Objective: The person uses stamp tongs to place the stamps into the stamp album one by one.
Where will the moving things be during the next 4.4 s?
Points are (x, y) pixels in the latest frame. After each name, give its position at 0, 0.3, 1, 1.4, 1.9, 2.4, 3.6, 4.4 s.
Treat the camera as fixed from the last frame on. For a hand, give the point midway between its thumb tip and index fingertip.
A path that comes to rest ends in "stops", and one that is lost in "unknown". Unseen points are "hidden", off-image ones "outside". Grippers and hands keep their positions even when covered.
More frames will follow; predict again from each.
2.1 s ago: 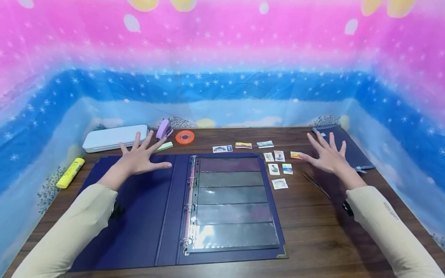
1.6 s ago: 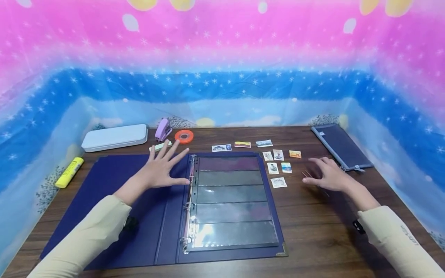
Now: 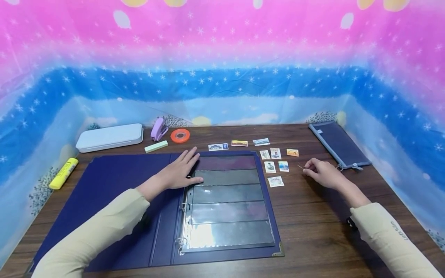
metal stamp tongs: (306, 170) (304, 167) (293, 170) (289, 173) (287, 174) (287, 176) (260, 149) (239, 142)
white stamp with grey picture: (275, 181) (275, 181) (275, 181) (275, 181) (275, 181) (276, 183) (248, 155) (229, 146)
right hand: (297, 168) (296, 167) (284, 169) (281, 171) (280, 172) (279, 173) (255, 148) (236, 139)

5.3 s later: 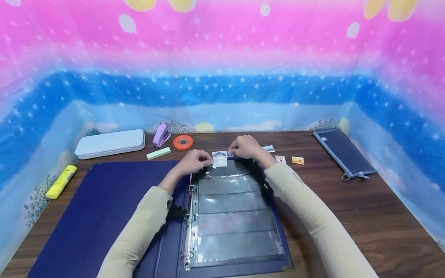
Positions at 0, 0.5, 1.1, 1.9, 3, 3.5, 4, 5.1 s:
metal stamp tongs: (230, 152) (220, 161) (220, 162) (218, 164) (234, 149) (233, 151) (234, 142) (242, 160)
white stamp with grey picture: (220, 161) (212, 168) (212, 170) stops
wide white and blue stamp: (222, 154) (222, 154) (222, 154) (222, 154) (222, 154) (221, 156) (223, 147) (231, 171)
right hand: (225, 151) (216, 158) (216, 159) (216, 159) (229, 147) (229, 148) (231, 139) (236, 157)

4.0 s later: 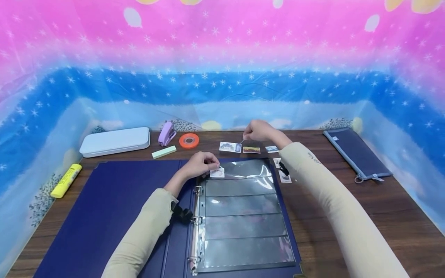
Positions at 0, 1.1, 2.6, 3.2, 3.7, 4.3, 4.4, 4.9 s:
metal stamp tongs: (242, 141) (250, 161) (285, 154) (284, 156) (286, 154) (263, 142) (261, 144) (262, 151)
wide white and blue stamp: (230, 147) (238, 171) stops
cream stamp with small figure: (277, 162) (277, 162) (277, 162) (279, 164) (279, 162) (256, 151) (254, 152) (255, 160)
right hand: (239, 138) (244, 157) (279, 150) (279, 153) (279, 150) (258, 140) (256, 140) (257, 148)

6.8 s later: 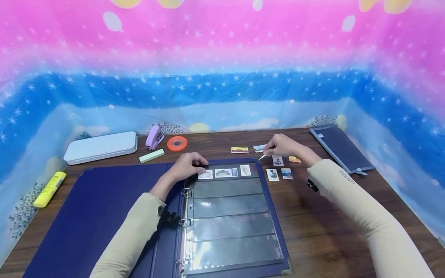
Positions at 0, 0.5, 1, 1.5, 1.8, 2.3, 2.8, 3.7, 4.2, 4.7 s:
metal stamp tongs: (263, 157) (280, 162) (279, 167) (279, 168) (280, 166) (260, 149) (224, 156) (214, 174) (211, 176) (216, 172)
white stamp with dark portrait: (273, 175) (273, 175) (273, 176) (272, 177) (272, 176) (251, 159) (216, 166) (206, 185) (204, 187) (204, 189)
left hand: (204, 166) (202, 181) (205, 187) (205, 187) (205, 185) (204, 182) stops
right hand: (258, 153) (272, 161) (272, 163) (273, 164) (273, 162) (254, 146) (221, 152) (210, 170) (208, 172) (213, 166)

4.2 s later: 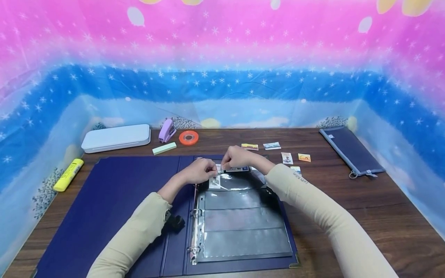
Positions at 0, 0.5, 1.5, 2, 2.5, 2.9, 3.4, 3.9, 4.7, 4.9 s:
metal stamp tongs: (222, 171) (227, 167) (301, 164) (302, 165) (271, 150) (241, 153) (234, 167) (235, 170) (234, 173) (236, 168)
blue landscape stamp: (296, 170) (296, 170) (296, 170) (296, 172) (263, 157) (234, 162) (228, 176) (228, 180) stops
right hand: (218, 167) (224, 161) (296, 159) (296, 160) (266, 148) (237, 150) (230, 163) (230, 168) (229, 169) (233, 163)

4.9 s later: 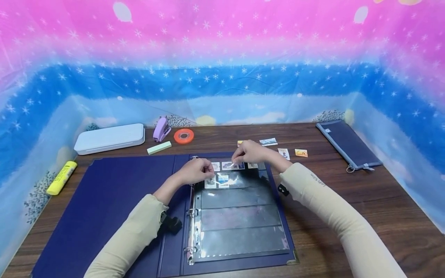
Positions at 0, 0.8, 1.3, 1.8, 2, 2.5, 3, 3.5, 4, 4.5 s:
metal stamp tongs: (232, 166) (276, 141) (293, 145) (310, 147) (309, 149) (308, 151) (299, 138) (253, 153) (247, 168) (247, 171)
small orange stamp: (301, 153) (301, 153) (301, 153) (301, 153) (301, 153) (298, 155) (288, 142) (243, 161) (237, 176) (238, 179)
right hand: (229, 161) (271, 139) (288, 142) (303, 143) (302, 145) (301, 147) (292, 135) (249, 150) (242, 164) (242, 167)

